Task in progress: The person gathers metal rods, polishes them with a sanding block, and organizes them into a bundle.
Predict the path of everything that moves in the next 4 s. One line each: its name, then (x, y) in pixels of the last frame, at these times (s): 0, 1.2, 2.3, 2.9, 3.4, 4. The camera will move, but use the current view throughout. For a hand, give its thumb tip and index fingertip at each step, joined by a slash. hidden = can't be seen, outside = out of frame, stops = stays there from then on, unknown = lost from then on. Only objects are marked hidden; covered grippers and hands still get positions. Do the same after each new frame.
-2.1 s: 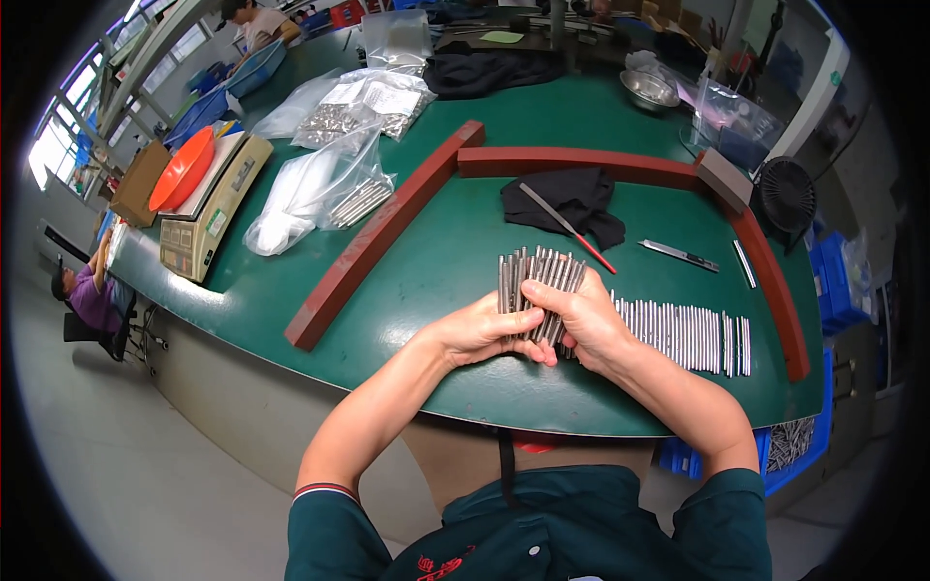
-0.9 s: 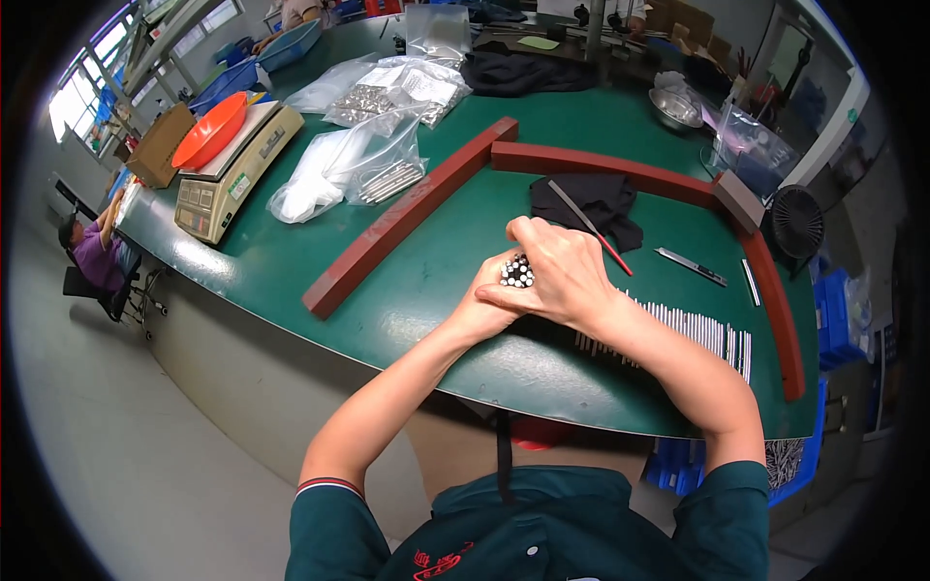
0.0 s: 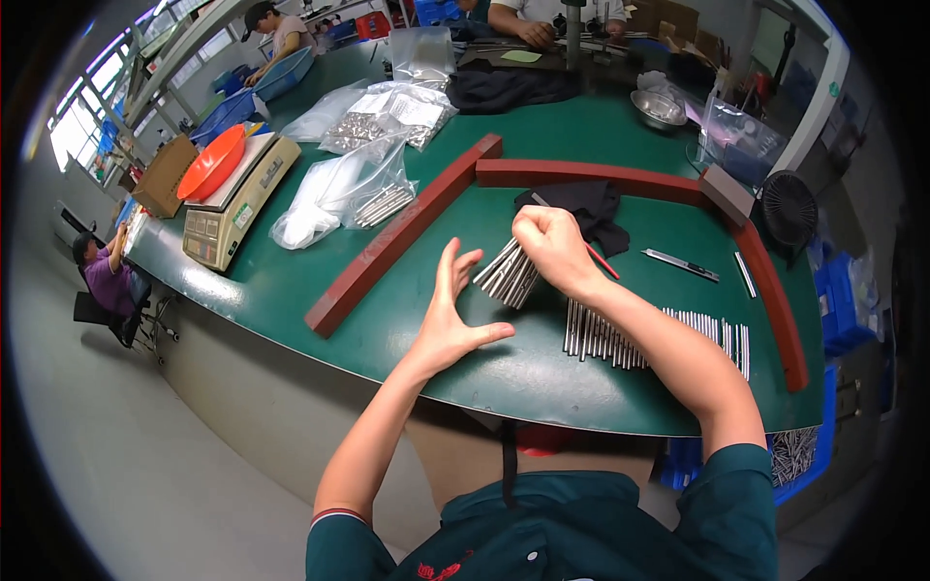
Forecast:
large bundle of metal rods: (509, 273) hidden (488, 265) (495, 269) stops
handful of metal rods: (578, 330) (578, 330) (578, 330) (578, 330) (579, 326) (540, 319)
left hand: (519, 333)/(459, 237) (497, 258)/(495, 238) (524, 259)/(512, 269) (534, 266)/(518, 274) unknown
right hand: (517, 229)/(517, 245) (446, 284)/(464, 286) (739, 228)/(739, 221) (620, 320)/(630, 314) (602, 317)/(606, 310) (531, 334)/(574, 321)

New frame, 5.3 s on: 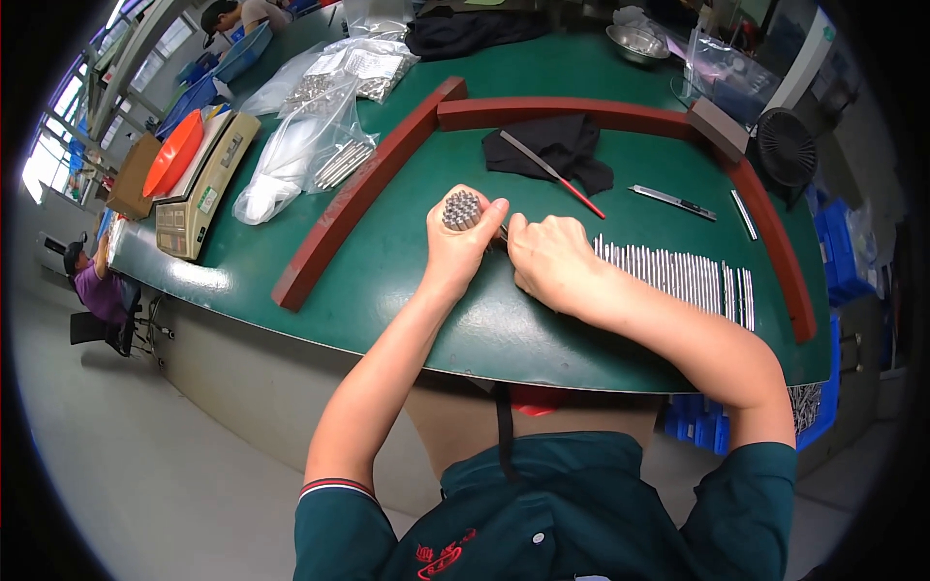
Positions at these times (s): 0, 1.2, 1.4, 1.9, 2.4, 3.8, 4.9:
handful of metal rods: (504, 235) (551, 183) (618, 144) (544, 250) (538, 233) (557, 240) (556, 233)
right hand: (527, 259)/(531, 243) (539, 180)/(527, 169) (570, 146)/(574, 153) (510, 239)/(505, 240) (512, 232)/(501, 241) (535, 219)/(502, 233) (524, 234)/(506, 240)

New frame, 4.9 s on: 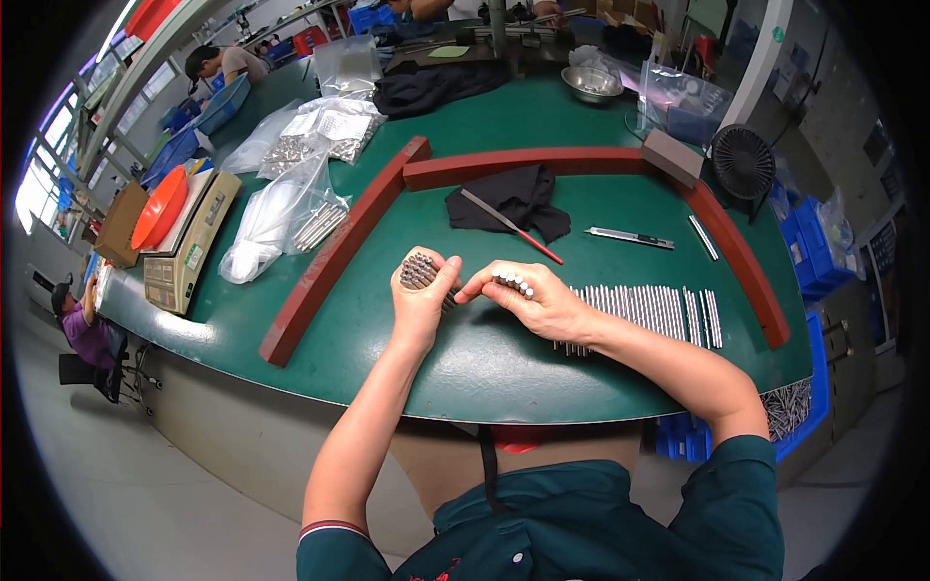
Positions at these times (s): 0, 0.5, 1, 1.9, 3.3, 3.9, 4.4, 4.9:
handful of metal rods: (511, 285) (515, 277) (512, 300) (511, 218) hidden hidden hidden hidden
right hand: (483, 288)/(468, 295) (488, 278)/(471, 286) (495, 274)/(468, 294) (506, 190)/(492, 216) (433, 294)/(422, 270) (480, 231)/(461, 212) (399, 297)/(400, 277) (374, 317)/(405, 279)

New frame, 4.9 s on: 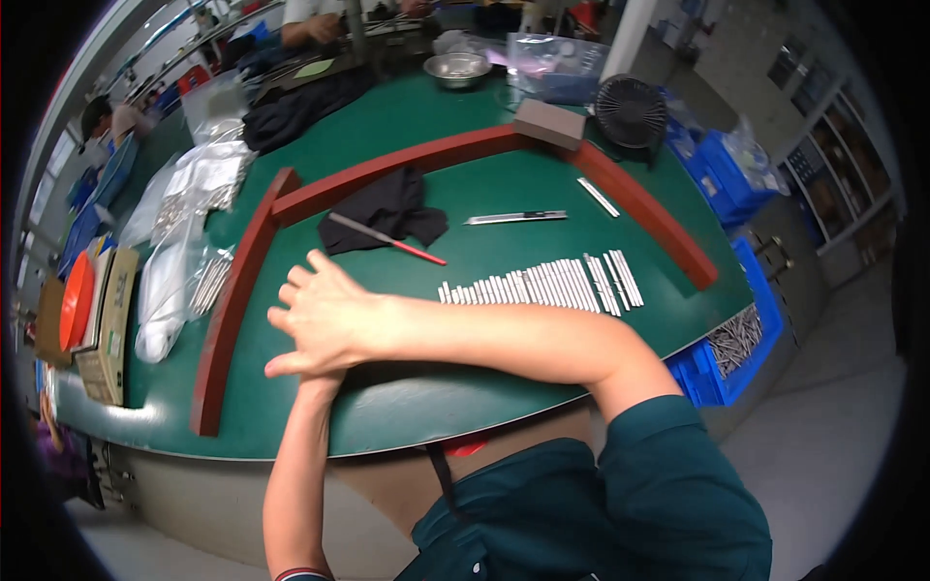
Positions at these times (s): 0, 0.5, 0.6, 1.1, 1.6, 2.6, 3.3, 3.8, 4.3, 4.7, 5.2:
pair of metal rods: (445, 292) (445, 292) (445, 292) (445, 292) (419, 319) (390, 316) (383, 306) (380, 308) (378, 305) (378, 267) (355, 282)
left hand: (348, 307)/(336, 282) (355, 306)/(343, 289) (352, 305)/(340, 291) (377, 309)/(363, 314) (375, 309)/(361, 314) (381, 309)/(366, 312) (381, 309)/(368, 312) (379, 307)/(371, 307) (381, 308)/(372, 304) (378, 307)/(370, 295) (366, 300)/(357, 280)
right hand: (273, 368)/(296, 320) (276, 374)/(314, 340) (280, 350)/(301, 320) (479, 303)/(485, 296) (432, 332)/(450, 311) (403, 319)/(395, 309) (399, 315)/(392, 305) (379, 300)/(388, 305) (376, 297)/(386, 301) (381, 256)/(384, 264) (377, 266)/(380, 271)

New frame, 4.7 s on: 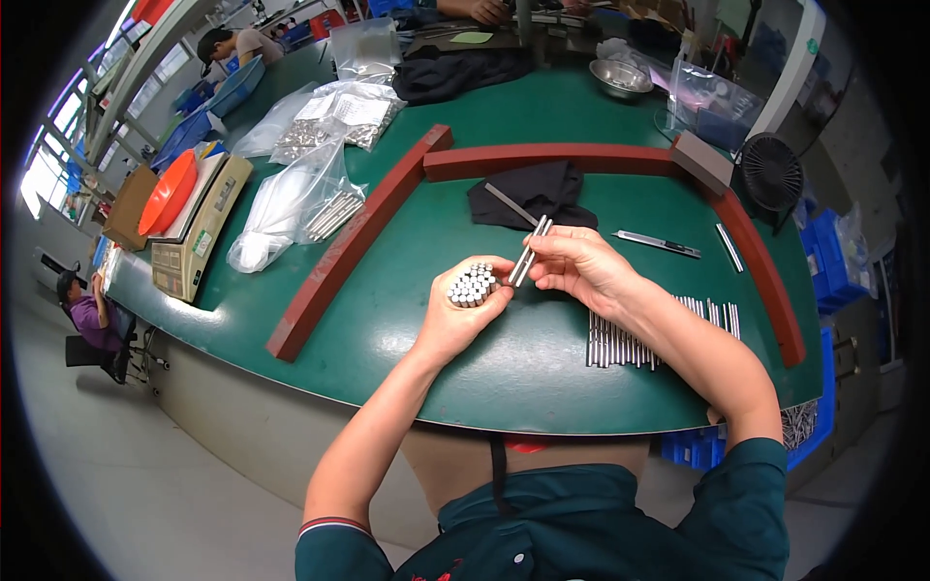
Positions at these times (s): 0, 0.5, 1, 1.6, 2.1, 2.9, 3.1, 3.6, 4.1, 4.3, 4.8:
large bundle of metal rods: (471, 286) (461, 280) (450, 284) (454, 283) (461, 284) (469, 289) stops
pair of metal rods: (529, 251) (499, 258) (487, 277) hidden hidden hidden hidden hidden hidden hidden hidden
three metal rods: (594, 337) (594, 337) (594, 337) (594, 337) (594, 337) (594, 337) (581, 329) (517, 326) (525, 309) (521, 307) (520, 319)
left hand: (512, 289)/(507, 275) (502, 278)/(496, 257) (479, 272)/(477, 254) (488, 277)/(479, 265) (501, 288)/(490, 268) (511, 297)/(498, 292) stops
right hand: (531, 242)/(529, 250) (523, 249)/(521, 255) (500, 265)/(496, 279) (520, 262)/(519, 254) (482, 294)/(465, 249) (619, 313)/(619, 308) (596, 316)/(597, 310) (542, 338)/(524, 329) (542, 335)/(557, 324) (555, 325)/(554, 319) (553, 324)/(554, 318)

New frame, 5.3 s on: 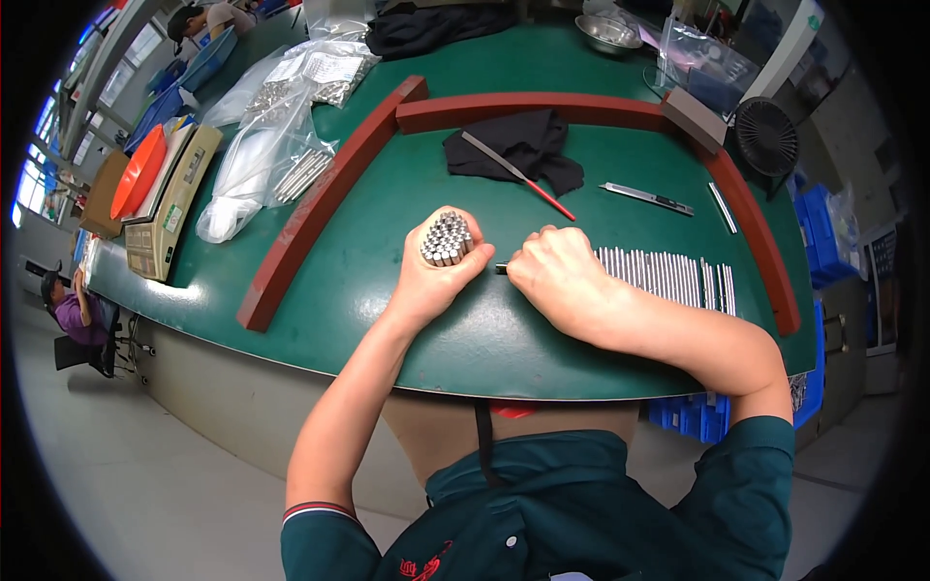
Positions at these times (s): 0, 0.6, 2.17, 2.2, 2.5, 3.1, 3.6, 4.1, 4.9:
three metal rods: (503, 269) (500, 246) (494, 253) (494, 253) (494, 254) (493, 256) (492, 257) (492, 257) (496, 248)
left hand: (492, 251)/(475, 240) (490, 246)/(481, 237) (485, 237)/(477, 227) (486, 237)/(477, 228) (487, 236)/(474, 228) (484, 236)/(476, 229) (482, 237)/(477, 228) (477, 233)/(474, 224) (475, 232)/(472, 217)
right hand: (536, 277)/(538, 272) (495, 250)/(499, 255) (482, 263)/(503, 266) (482, 264)/(504, 267) (485, 262)/(501, 268) (493, 258)/(498, 272) (491, 261)/(501, 276) (485, 262)/(500, 274) (485, 261)/(495, 269)

